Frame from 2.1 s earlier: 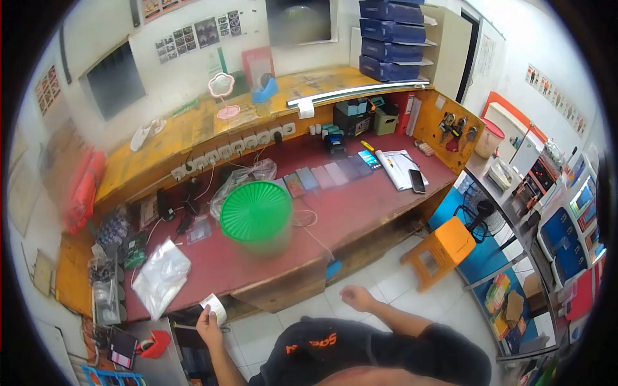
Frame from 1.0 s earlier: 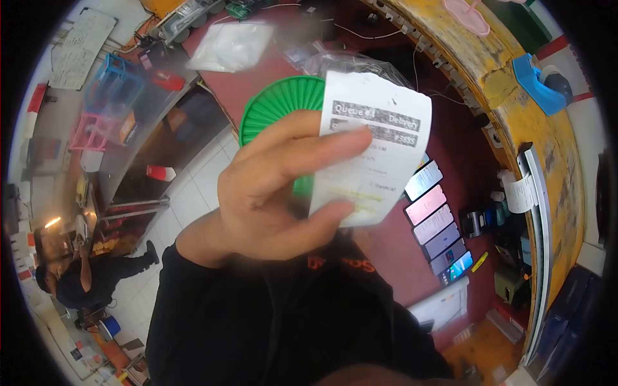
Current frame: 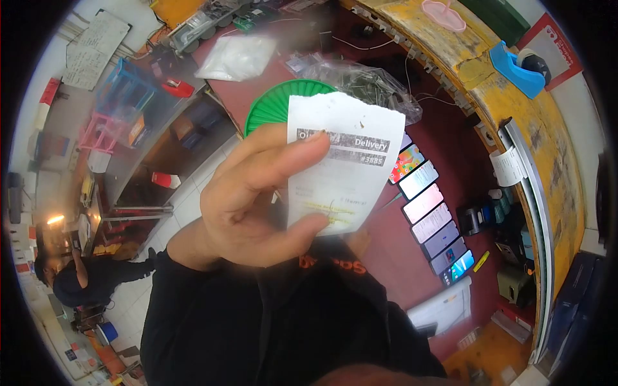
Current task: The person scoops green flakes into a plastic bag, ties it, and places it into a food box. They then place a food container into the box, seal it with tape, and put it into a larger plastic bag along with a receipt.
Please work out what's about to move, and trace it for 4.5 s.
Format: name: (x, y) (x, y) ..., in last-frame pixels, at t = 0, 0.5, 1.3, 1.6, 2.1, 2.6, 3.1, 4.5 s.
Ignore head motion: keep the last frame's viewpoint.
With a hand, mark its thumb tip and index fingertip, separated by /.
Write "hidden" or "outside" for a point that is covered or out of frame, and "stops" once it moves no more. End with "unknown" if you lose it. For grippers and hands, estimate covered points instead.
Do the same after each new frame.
white paper receipt: (343, 164) (268, 180) (47, 211) (37, 220) (42, 176) (45, 205) (94, 232) hidden
white, orange and green food box: hidden hidden hidden (63, 230) (63, 230) (63, 230) (63, 230) (78, 160)
left hand: (316, 218)/(319, 138) (258, 228)/(239, 156) (60, 243)/(51, 200) (45, 254)/(39, 203) (51, 187)/(40, 183) (51, 214)/(45, 204) (93, 233)/(94, 231) (70, 157)/(73, 155)

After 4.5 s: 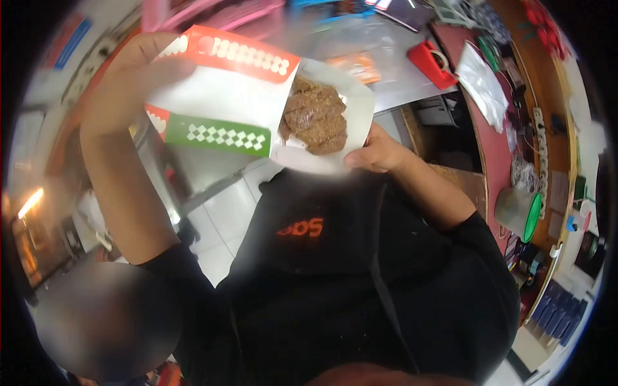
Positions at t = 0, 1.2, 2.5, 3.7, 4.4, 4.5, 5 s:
white paper receipt: hidden (340, 52) (391, 75) (393, 78) (389, 62) stops
white, orange and green food box: (270, 106) (407, 56) (406, 69) (401, 71) (403, 57) stops
clear plastic bag with orange and blue carton: (353, 68) (312, 58) (309, 63) stops
left hand: (180, 70)/(194, 61) (348, 71)/(339, 50) (390, 80)/(383, 62) (390, 91)/(382, 64) (386, 81)/(387, 57) (386, 81)/(386, 58) (387, 70)/(381, 54)
right hand: (340, 166)/(313, 111) (400, 64)/(402, 56) (449, 73)/(449, 77) (406, 77)/(411, 72) (405, 81)/(398, 61) (403, 82)/(396, 60) (402, 68)/(395, 61)

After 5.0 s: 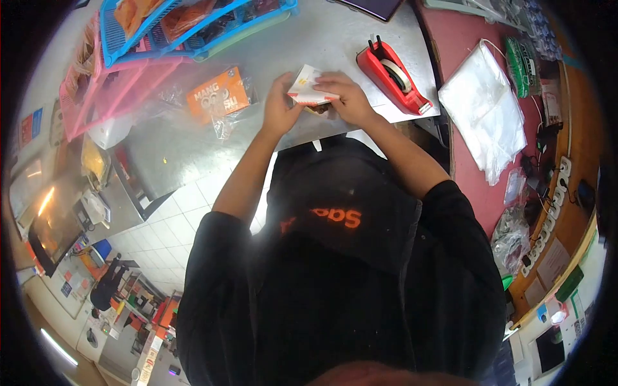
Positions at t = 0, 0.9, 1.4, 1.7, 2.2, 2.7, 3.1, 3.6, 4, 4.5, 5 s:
white paper receipt: (311, 83) (311, 91) (311, 94) (311, 96) (311, 99) (299, 93) (292, 98) (291, 98) (298, 91) (297, 94) (295, 127)
white, orange and green food box: (314, 91) (312, 100) (308, 105) (308, 96) (312, 105) (299, 101) (293, 99) (295, 98) (297, 97) (294, 97) (287, 125)
left hand: (306, 98)/(297, 77) (278, 105)/(284, 84) (289, 105)/(284, 92) (290, 85)/(276, 68) (293, 113)/(292, 91) (270, 95)/(273, 91) (267, 107)/(267, 101) (277, 116)/(272, 111) (308, 125)/(304, 96) (304, 116)/(304, 98) (293, 126)/(259, 95)
right hand: (328, 95)/(316, 86) (342, 93)/(329, 82) (337, 107)/(334, 87) (325, 83)/(328, 64) (339, 98)/(329, 85) (328, 100)/(318, 83) (327, 102)/(326, 82) (310, 108)/(322, 92) (304, 99)/(304, 101) (311, 115)/(310, 70) (313, 141)/(294, 83)

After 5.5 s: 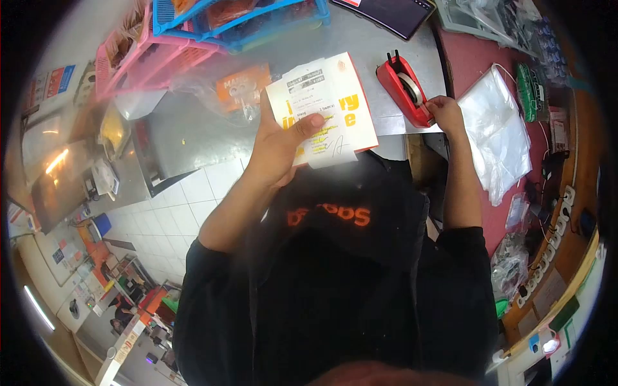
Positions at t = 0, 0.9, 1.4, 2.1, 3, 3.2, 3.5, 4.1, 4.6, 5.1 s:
white paper receipt: (318, 114) (295, 107) (296, 122) (244, 95) (318, 114) (311, 110) (273, 109) (223, 111) (229, 95) (230, 93)
white, orange and green food box: (322, 110) (301, 98) (300, 113) (256, 82) (335, 108) (318, 109) (287, 83) (233, 109) (240, 92) (241, 90)
clear plastic bag with orange and blue carton: (241, 89) (241, 89) (241, 89) (241, 89) (241, 89) (241, 89) (236, 92) (230, 94) (219, 100) (213, 99)
left hand: (325, 119)/(296, 84) (317, 124)/(262, 80) (312, 142)/(257, 98) (225, 97)/(242, 77) (303, 113)/(314, 99) (312, 112)/(298, 98) (195, 85)/(182, 91) (182, 112)/(185, 113) (171, 121)/(171, 123) (153, 114)/(156, 114)
right hand: (427, 104)/(429, 105) (459, 116)/(462, 122) (371, 85)/(391, 73) (437, 127)/(440, 132) (351, 68)/(359, 49) (328, 134)/(312, 59) (279, 115)/(261, 71) (240, 124)/(208, 93) (243, 112)/(223, 78) (251, 104)/(230, 77)

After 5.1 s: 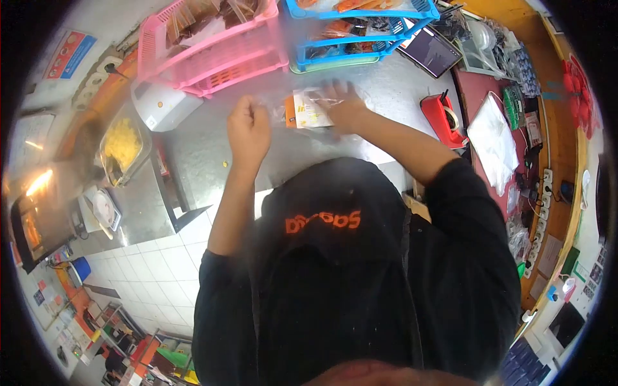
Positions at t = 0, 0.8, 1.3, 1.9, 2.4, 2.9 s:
white paper receipt: (315, 109) hidden hidden hidden (315, 103) (352, 89)
white, orange and green food box: (315, 109) (300, 112) (300, 112) (307, 129) (282, 105) (366, 96)
clear plastic bag with orange and blue carton: (304, 112) (290, 113) (316, 116) (318, 131) (285, 114) (375, 116)
left hand: (260, 108)/(263, 110) (342, 118)/(336, 110) (313, 122)/(310, 97) (320, 130)/(324, 109) (248, 140)/(298, 120) (316, 134)/(315, 107)
right hand: (337, 123)/(317, 93) (337, 123)/(345, 81) (316, 121)/(319, 103) (350, 114)/(333, 98) (311, 84)/(282, 67) (374, 84)/(338, 49)

